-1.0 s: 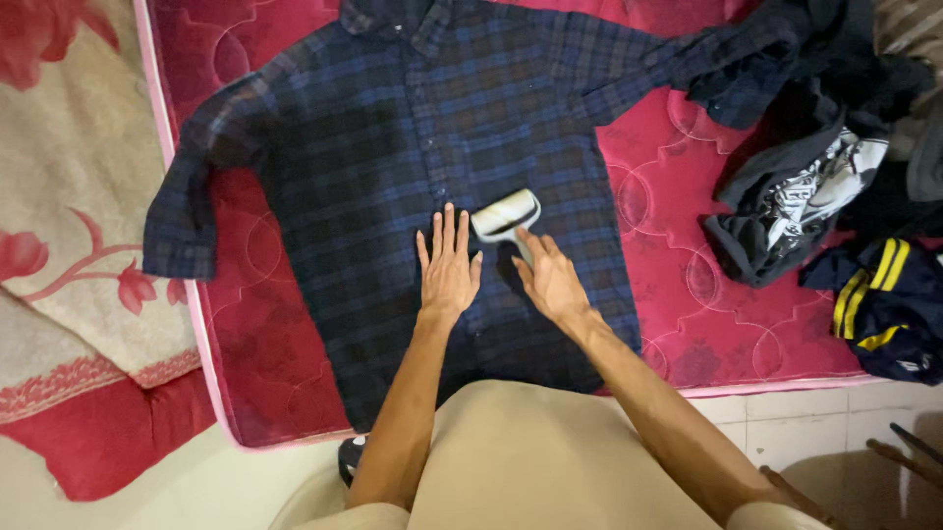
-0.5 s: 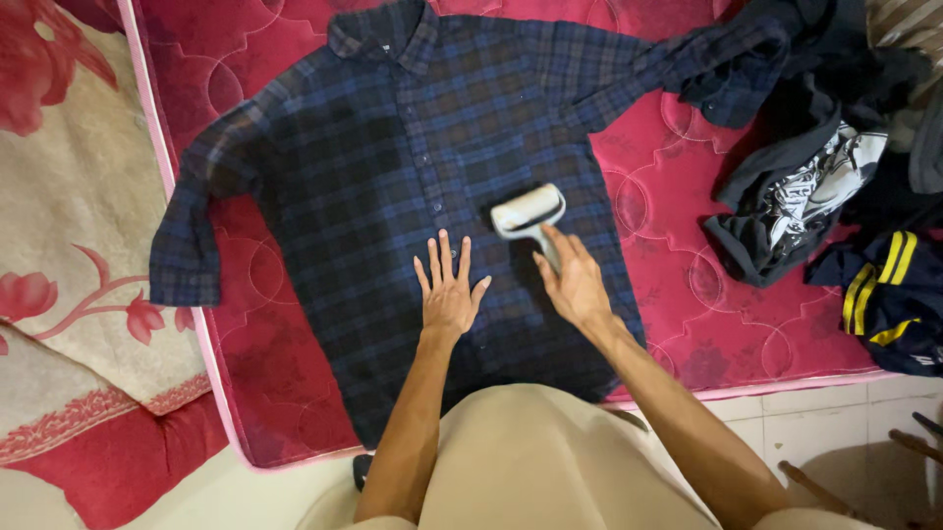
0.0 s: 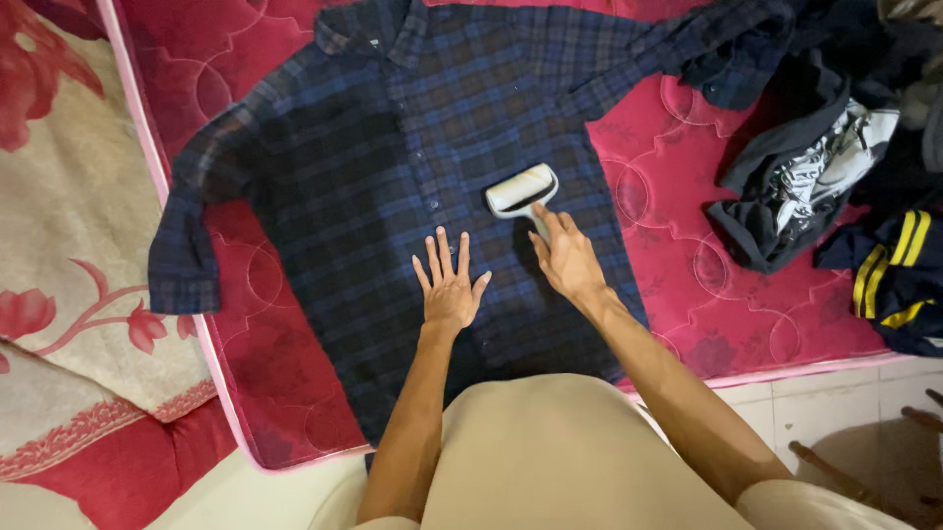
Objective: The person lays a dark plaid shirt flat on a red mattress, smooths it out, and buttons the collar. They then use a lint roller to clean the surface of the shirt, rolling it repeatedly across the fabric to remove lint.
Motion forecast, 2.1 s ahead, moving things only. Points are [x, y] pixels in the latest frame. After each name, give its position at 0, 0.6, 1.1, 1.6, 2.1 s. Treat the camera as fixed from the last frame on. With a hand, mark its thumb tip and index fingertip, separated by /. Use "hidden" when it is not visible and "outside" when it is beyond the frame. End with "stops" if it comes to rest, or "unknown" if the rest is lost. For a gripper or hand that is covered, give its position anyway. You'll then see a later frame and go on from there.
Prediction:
white lint roller: [523, 194] [557, 208] [557, 177] [592, 236] [553, 180]
left hand: [489, 274]/[463, 234] [513, 267]/[491, 215] [525, 271]/[504, 219] [527, 272]/[505, 220] [545, 284]/[527, 224]
right hand: [535, 236]/[539, 204] [573, 249]/[576, 220] [570, 216]/[573, 187] [609, 277]/[609, 247] [583, 217]/[575, 188]

